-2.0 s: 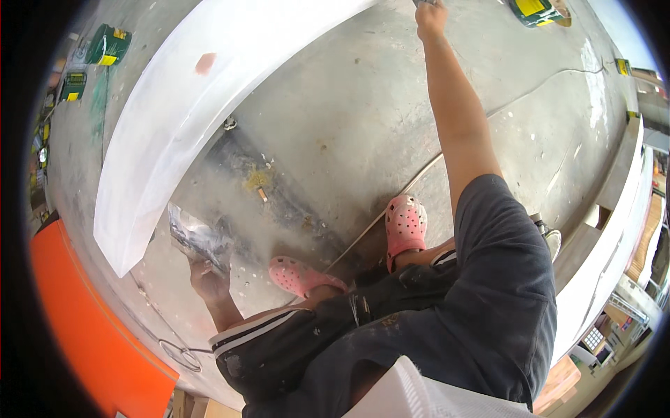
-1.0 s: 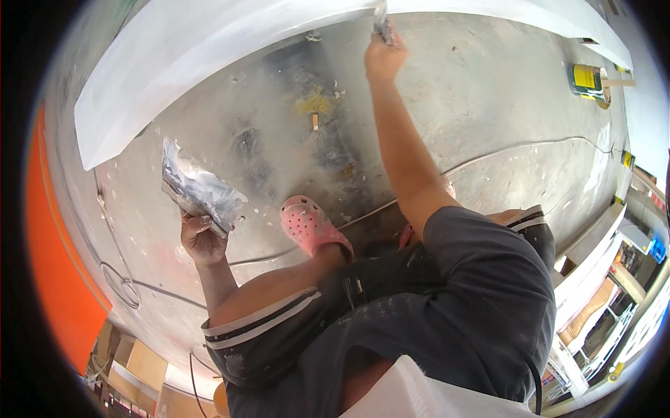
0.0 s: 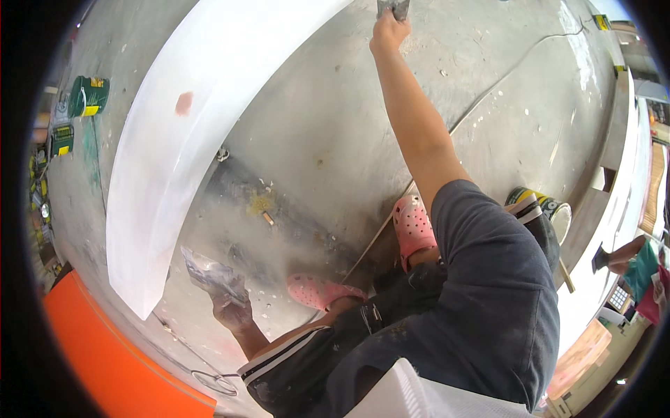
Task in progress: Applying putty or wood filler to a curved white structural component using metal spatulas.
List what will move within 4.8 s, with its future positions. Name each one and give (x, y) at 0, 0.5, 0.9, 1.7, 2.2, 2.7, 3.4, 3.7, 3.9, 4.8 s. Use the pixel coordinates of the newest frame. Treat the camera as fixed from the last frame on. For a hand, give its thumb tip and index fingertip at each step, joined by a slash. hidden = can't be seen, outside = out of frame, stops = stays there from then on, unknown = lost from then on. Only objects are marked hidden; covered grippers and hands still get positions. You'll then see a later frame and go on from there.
wide metal putty spatula: (215, 278) (218, 294) (218, 284) (219, 312) (221, 319) (217, 300) (208, 299) (200, 297) (198, 287) (207, 294)
smaller metal putty spatula: (394, 7) (354, 6) (341, 18) (310, 51) (237, 146) (198, 226) (193, 278) (192, 247) (194, 245) (212, 259)
left hand: (226, 300)/(210, 273) (232, 317)/(216, 296) (230, 305)/(215, 284) (230, 326)/(216, 308) (233, 335)/(219, 313) (228, 319)/(214, 298) (221, 318)/(192, 296) (219, 313)/(189, 294) (218, 305)/(188, 284) (215, 318)/(192, 292)
right hand: (383, 10)/(388, 4) (353, 15)/(356, 2) outside (310, 63)/(307, 41) (239, 157)/(231, 135) (213, 237)/(203, 227) (228, 268)/(203, 288) (204, 244)/(188, 241) (205, 243)/(188, 231) (218, 265)/(207, 259)

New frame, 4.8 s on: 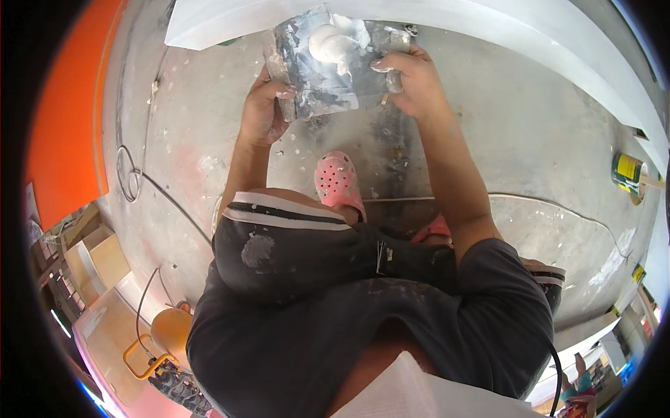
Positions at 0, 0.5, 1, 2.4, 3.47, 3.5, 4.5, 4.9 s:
wide metal putty spatula: (312, 67) (279, 68) (268, 81) (260, 64) (247, 95) (246, 95) (250, 89) (278, 35)
smaller metal putty spatula: (379, 54) (354, 79) (568, 75) (389, 51) (372, 21) (357, 21) (363, 34) (404, 44)
left hand: (288, 90)/(297, 50) (260, 93)/(268, 56) (257, 105)/(268, 76) (252, 89)/(260, 65) (242, 117)/(249, 92) (242, 117)/(249, 92) (244, 110)/(246, 87) (273, 59)/(268, 35)
right hand: (377, 63)/(372, 49) (373, 90)/(347, 67) (562, 77)/(577, 70) (405, 76)/(396, 51) (368, 30)/(381, 8) (357, 35)/(366, 11) (363, 43)/(369, 25) (414, 42)/(413, 32)

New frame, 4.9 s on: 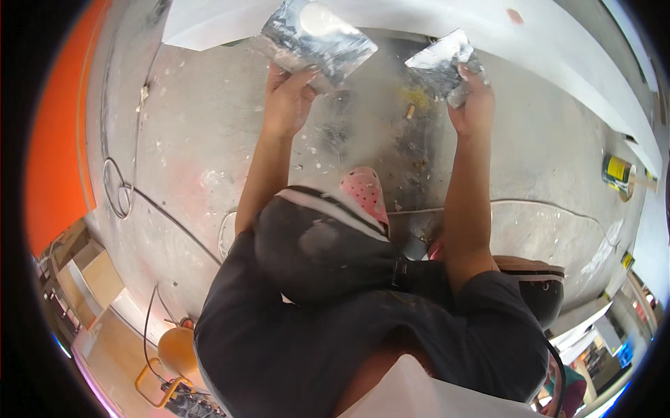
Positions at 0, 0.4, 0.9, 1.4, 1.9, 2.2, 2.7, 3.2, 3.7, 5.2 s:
wide metal putty spatula: (315, 44) (266, 28) (224, 121) (137, 189) (117, 192) (77, 199) (129, 138) (143, 71) (169, 12) (112, 120)
smaller metal putty spatula: (445, 66) (371, 17) (194, 61) (158, 179) (195, 109) (157, 102) (144, 106) outside (446, 72) (363, 27)
left hand: (310, 72)/(301, 42) (283, 61)/(266, 26) (223, 145)/(207, 120) (164, 209)/(140, 171) (129, 231)/(112, 204) (97, 212)/(78, 199) (138, 147)/(133, 129) (170, 18)/outside (164, 38)/(167, 37) (113, 141)/(111, 120)
right hand: (457, 66)/(454, 54) (385, 17)/(384, 1) (201, 45)/(199, 29) (192, 161)/(150, 192) (204, 113)/(194, 102) (166, 84)/(162, 83) (157, 85)/(152, 84) outside (441, 78)/(449, 76) (354, 41)/(371, 17)

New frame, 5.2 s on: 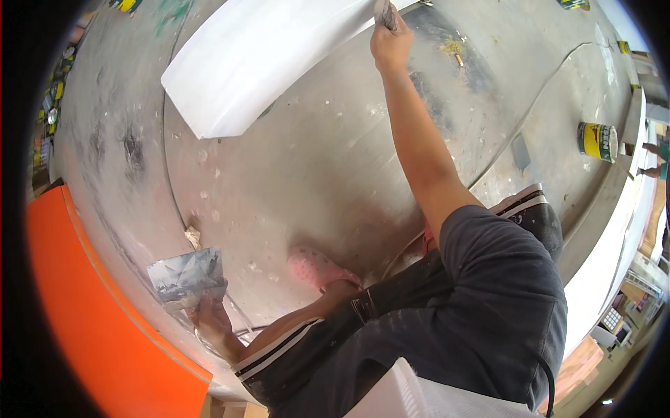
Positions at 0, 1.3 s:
smaller metal putty spatula: (384, 13) (235, 143)
right hand: (386, 28)/(384, 1) (235, 154)/(229, 130)

